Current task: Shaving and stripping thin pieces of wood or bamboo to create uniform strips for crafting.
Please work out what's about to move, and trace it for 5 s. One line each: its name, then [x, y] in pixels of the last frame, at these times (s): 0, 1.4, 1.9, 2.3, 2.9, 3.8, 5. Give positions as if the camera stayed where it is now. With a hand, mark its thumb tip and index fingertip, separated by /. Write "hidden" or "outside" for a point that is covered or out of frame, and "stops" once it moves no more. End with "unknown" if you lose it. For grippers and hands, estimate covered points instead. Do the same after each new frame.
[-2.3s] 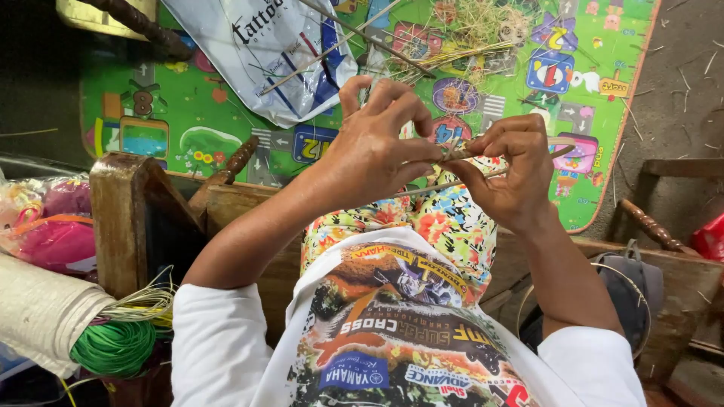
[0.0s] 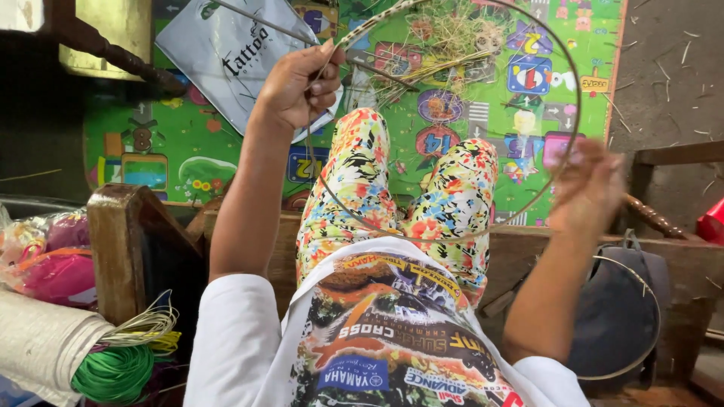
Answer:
long flexible bamboo strip: [436, 119] [483, 188] [361, 157] [451, 209] [445, 182] [425, 169] [481, 105]
left hand: [333, 48]/[342, 61] [346, 43]/[343, 78] [341, 57]/[344, 89] [415, 207]/[408, 208] [414, 189]/[403, 179] [439, 100]/[435, 55] [370, 58]/[369, 84]
right hand: [609, 153]/[607, 148] [609, 132]/[570, 154] [590, 99]/[565, 110] [541, 85]/[542, 70] [538, 110]/[552, 64] [515, 118]/[489, 71] [567, 156]/[547, 171]

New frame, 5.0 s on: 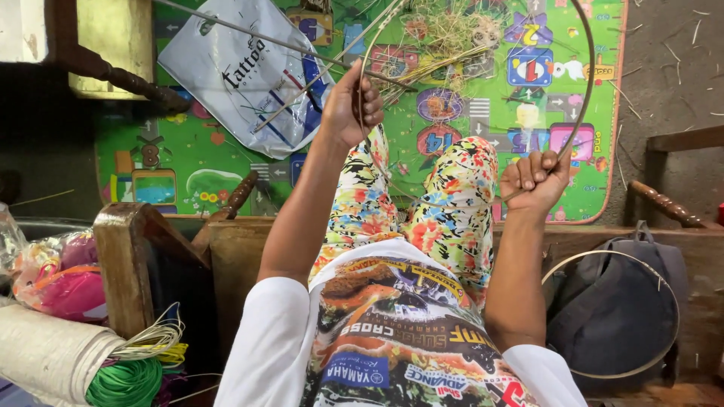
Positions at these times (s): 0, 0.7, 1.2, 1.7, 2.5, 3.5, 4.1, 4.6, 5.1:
long flexible bamboo strip: [475, 102] [490, 103] [459, 84] [464, 86] [457, 107] [440, 76] [435, 103] [418, 103] [415, 168]
left hand: [361, 63]/[362, 88] [368, 79]/[362, 106] [356, 71]/[361, 96] [345, 81]/[365, 90] [346, 76]/[355, 90] [430, 179]/[434, 180] [399, 201]/[405, 206] [422, 206]/[421, 207] [374, 82]/[373, 104]
right hand: [568, 149]/[548, 164] [617, 106]/[588, 125] [546, 136]/[524, 153] [566, 129]/[548, 135] [575, 130]/[554, 134] [572, 95]/[559, 82] [534, 134]/[537, 112] [490, 160]/[506, 138] [507, 156]/[509, 130]

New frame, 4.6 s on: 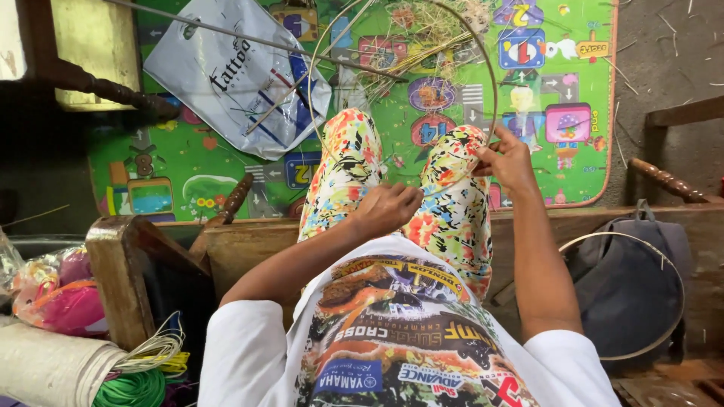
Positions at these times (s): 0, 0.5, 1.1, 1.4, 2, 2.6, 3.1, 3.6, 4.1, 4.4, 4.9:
long flexible bamboo strip: [403, 96] [403, 163] [435, 127] [420, 117] [457, 111] [488, 119] [466, 134] [380, 148] [469, 120] [495, 121] [521, 142]
left hand: [413, 200]/[412, 202] [355, 78]/[356, 101] [346, 86]/[356, 97] [341, 73]/[349, 85] [471, 166]/[471, 172] [471, 193]/[460, 199] [213, 157]/[249, 172] [73, 153]/[114, 147] [104, 121]/[131, 122] [348, 109]/[337, 105] [336, 167]/[320, 181]
right hand: [480, 149]/[495, 126] [496, 145]/[496, 118] [543, 127]/[524, 142] [544, 122]/[541, 126] [556, 90]/[531, 108] [609, 82]/[597, 81] [718, 110]/[667, 95] [442, 137]/[420, 128] [555, 104]/[545, 103] [585, 103]/[574, 101] [677, 107]/[667, 108]

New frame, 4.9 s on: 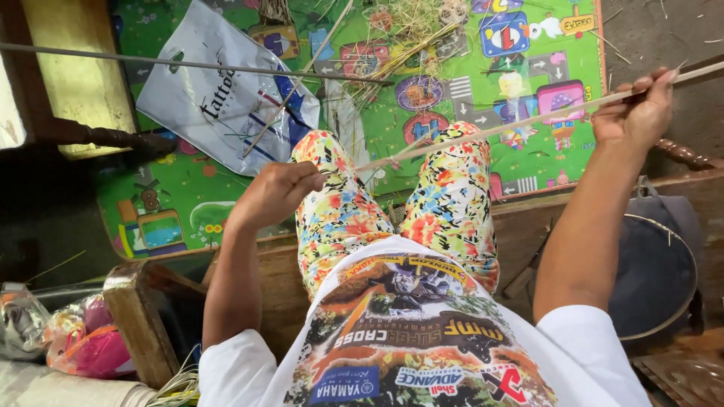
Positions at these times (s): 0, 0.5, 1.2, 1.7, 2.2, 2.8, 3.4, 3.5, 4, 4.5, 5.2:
long flexible bamboo strip: [509, 127] [521, 120] [487, 111] [487, 161] [465, 181] [456, 195] [449, 141] [449, 138] [445, 107] [421, 95] [411, 110]
dark carving knife: [536, 258] [536, 258] [536, 258] [536, 258] [536, 258] [536, 258] [533, 265] [532, 265] [542, 203] [453, 137] [432, 167]
left hand: [322, 178]/[309, 194] [405, 167]/[396, 184] [417, 130]/[413, 126] [356, 215]/[356, 212] [305, 199]/[300, 206] [337, 229]/[330, 231] [393, 192]/[393, 193] [388, 195]/[389, 197] [383, 187]/[386, 187] [368, 168]/[374, 169] [381, 153]/[383, 158]
right hand: [672, 67]/[662, 69] [639, 73]/[627, 60] [530, 87]/[521, 81] [719, 113]/[687, 97] outside [714, 145]/[707, 138] [525, 257]/[533, 261] [512, 272]/[530, 271] [535, 212]/[537, 209] [456, 114]/[460, 122] [407, 123]/[401, 113]

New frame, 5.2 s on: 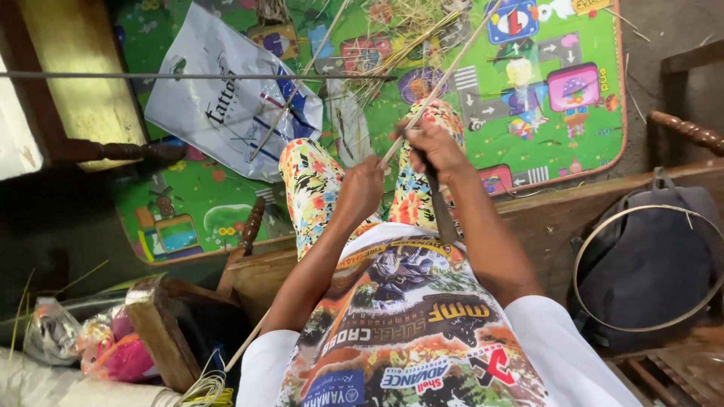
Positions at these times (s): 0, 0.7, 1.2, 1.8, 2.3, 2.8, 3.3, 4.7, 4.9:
long flexible bamboo strip: [413, 121] [395, 147] [385, 155] [375, 162] [374, 140] [364, 156] [355, 167] [353, 138] [371, 139]
dark carving knife: [434, 187] [447, 175] [458, 159] [490, 126] [420, 182] [438, 162] [455, 142] [438, 158] [444, 154]
left hand: [383, 167]/[386, 170] [369, 175]/[371, 185] [346, 203]/[346, 205] [299, 232]/[298, 236] [357, 163]/[359, 163] [338, 195]/[335, 192] [301, 231]/[303, 222] [348, 148]/[350, 153] [364, 150]/[366, 151]
right hand: [409, 134]/[403, 123] [417, 127]/[413, 121] [431, 107]/[425, 99] [480, 71]/[475, 65] [384, 138]/[380, 128] [410, 108]/[406, 97] [440, 82]/[437, 79] [429, 97]/[421, 83] [427, 95]/[419, 83]

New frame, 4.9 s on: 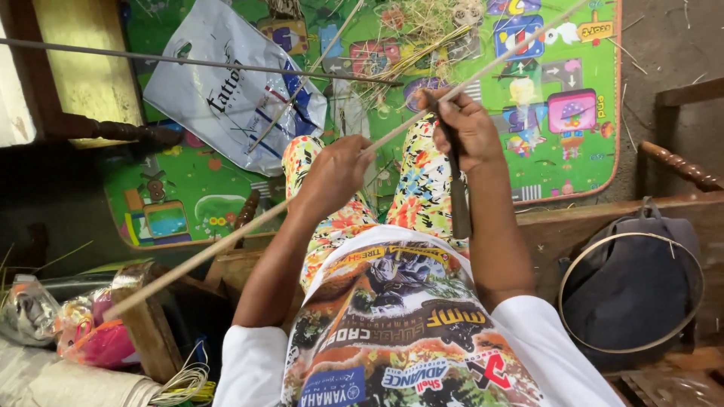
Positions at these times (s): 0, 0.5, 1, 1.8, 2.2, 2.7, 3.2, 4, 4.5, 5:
long flexible bamboo strip: [379, 144] [376, 133] [360, 159] [342, 177] [329, 180] [322, 144] [334, 171] [333, 168] [350, 170] [327, 188]
dark carving knife: [455, 166] [426, 183] [459, 163] [512, 138] [555, 118] [603, 118] [462, 160] [442, 178] [477, 166] [523, 150]
left hand: [372, 154]/[373, 155] [364, 151]/[375, 144] [339, 177]/[349, 168] [265, 230]/[274, 214] [220, 244]/[231, 238] [203, 240]/[206, 233] [318, 190]/[317, 181] [362, 151]/[371, 152] [333, 185]/[339, 174] [274, 222]/[287, 206]
right hand: [438, 105]/[431, 93] [395, 136]/[394, 121] [436, 104]/[435, 92] [509, 71]/[507, 62] [559, 48]/[557, 38] [629, 40]/[623, 38] [454, 96]/[449, 84] [419, 122]/[415, 107] [464, 104]/[459, 94] [517, 88]/[513, 77]

